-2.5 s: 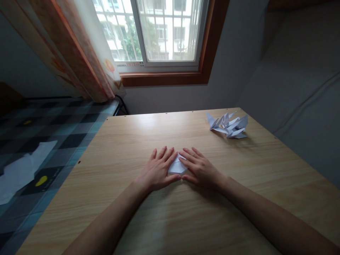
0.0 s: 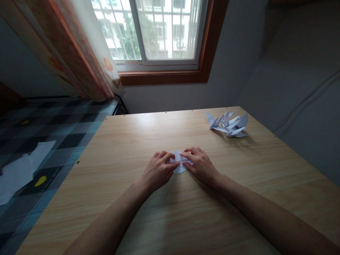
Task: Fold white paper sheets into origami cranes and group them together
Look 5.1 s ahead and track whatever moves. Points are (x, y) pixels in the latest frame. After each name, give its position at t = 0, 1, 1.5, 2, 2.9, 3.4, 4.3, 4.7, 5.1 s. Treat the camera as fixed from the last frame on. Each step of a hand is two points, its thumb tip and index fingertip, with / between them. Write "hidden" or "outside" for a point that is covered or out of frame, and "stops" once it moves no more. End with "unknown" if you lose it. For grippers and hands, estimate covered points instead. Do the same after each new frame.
white folded paper crane: (180, 162) (183, 165) (182, 166) (182, 167) (183, 167) (183, 167) (182, 163) (182, 168) (185, 167)
left hand: (173, 168)/(180, 165) (178, 176)/(183, 167) (179, 176)/(183, 166) (178, 176)/(182, 168) (180, 179)/(184, 171) (182, 182)/(183, 170) (178, 173)/(183, 166) (177, 171)/(181, 168) (177, 169)/(180, 159)
right hand: (183, 163)/(180, 157) (185, 159)/(180, 153) (185, 158)/(180, 156) (185, 163)/(181, 164) (188, 178)/(184, 168) (193, 173)/(188, 172) (188, 165)/(187, 167) (184, 173)/(186, 170) (189, 169)/(192, 174)

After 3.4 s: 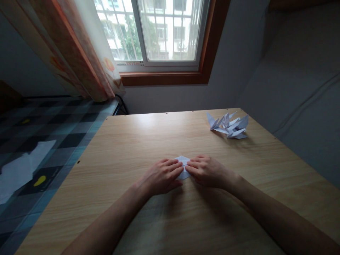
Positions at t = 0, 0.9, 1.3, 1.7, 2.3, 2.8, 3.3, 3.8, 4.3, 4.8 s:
white folded paper crane: (184, 167) (182, 164) (183, 168) (186, 168) (187, 163) (180, 159) stops
left hand: (182, 183)/(184, 170) (179, 174)/(184, 167) (178, 172)/(182, 169) (178, 170)/(181, 159) (182, 176)/(187, 164) (177, 166)/(175, 169) (176, 162)/(173, 168) (175, 167)/(181, 165) (178, 172)/(182, 163) (179, 175)/(184, 166)
right hand: (193, 173)/(189, 173) (188, 165)/(188, 167) (184, 174)/(186, 170) (190, 170)/(193, 174) (190, 161)/(192, 155) (184, 165)/(187, 167) (184, 160)/(186, 162) (185, 160)/(188, 161) (190, 160)/(185, 155) (184, 156)/(181, 153)

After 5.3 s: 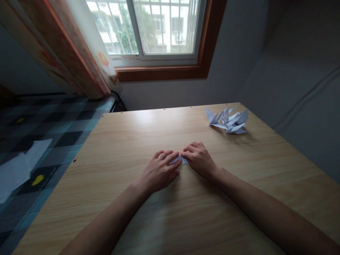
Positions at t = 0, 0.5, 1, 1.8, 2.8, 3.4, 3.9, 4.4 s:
left hand: (177, 171)/(182, 162) (177, 172)/(182, 163) (174, 164)/(178, 162) (173, 157)/(171, 154) (176, 156)/(175, 160) (177, 158)/(175, 160) (175, 156)/(167, 149) (175, 156)/(171, 156)
right hand: (183, 156)/(180, 156) (192, 155)/(188, 155) (184, 160)/(183, 161) (177, 154)/(180, 156) (179, 152)/(179, 158) (178, 153)/(181, 157) (178, 153)/(181, 154) (182, 150)/(180, 154)

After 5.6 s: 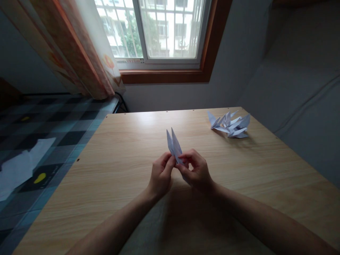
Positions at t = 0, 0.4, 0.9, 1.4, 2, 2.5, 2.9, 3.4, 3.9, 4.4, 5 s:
white folded paper crane: (176, 152) (177, 152) (177, 156) (176, 158) (175, 161) (171, 161) (179, 166) (180, 161) stops
left hand: (177, 158)/(179, 161) (180, 159)/(180, 160) (181, 160)/(178, 157) (180, 159)/(173, 154) (176, 156)/(174, 157) (168, 150)/(168, 154) (175, 156)/(169, 148) (176, 166)/(179, 156) (178, 160)/(177, 159) (179, 160)/(173, 163) (177, 158)/(173, 157)
right hand: (177, 165)/(180, 161) (180, 166)/(182, 159) (183, 161)/(184, 156) (180, 156)/(183, 155) (176, 163)/(180, 153) (173, 169)/(175, 155) (181, 158)/(185, 151) (187, 158)/(183, 154) (180, 162)/(182, 158) (181, 159)/(186, 161) (179, 159)/(183, 158)

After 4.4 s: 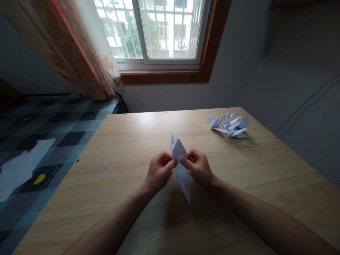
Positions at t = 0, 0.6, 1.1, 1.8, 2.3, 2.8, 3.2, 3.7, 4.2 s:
white folded paper crane: (180, 161) (178, 161) (171, 151) (173, 163) (177, 153) (178, 156) (176, 157) (180, 153) (178, 151)
left hand: (179, 161)/(173, 163) (177, 158)/(173, 158) (175, 159)/(177, 161) (175, 156)/(175, 153) (177, 163)/(182, 162) (179, 159)/(182, 166) (175, 157)/(171, 162) (183, 165)/(177, 161) (182, 163)/(176, 159)
right hand: (180, 160)/(186, 162) (179, 160)/(183, 159) (177, 168)/(174, 162) (179, 168)/(175, 165) (181, 159)/(185, 151) (180, 160)/(180, 161) (178, 163)/(182, 161) (176, 167)/(183, 161) (177, 168)/(180, 161)

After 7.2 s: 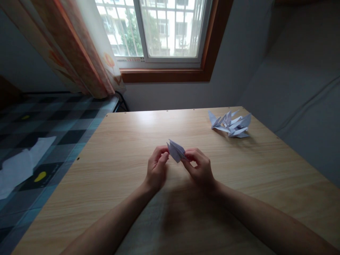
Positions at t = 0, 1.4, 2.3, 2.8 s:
white folded paper crane: (176, 152) (180, 164) (179, 167) (177, 165)
left hand: (168, 153)/(172, 153) (183, 164)/(177, 162) (182, 165)/(176, 162) (182, 166)/(181, 153)
right hand: (184, 159)/(183, 159) (188, 156)/(190, 153) (187, 160)/(187, 155) (186, 159)/(188, 160)

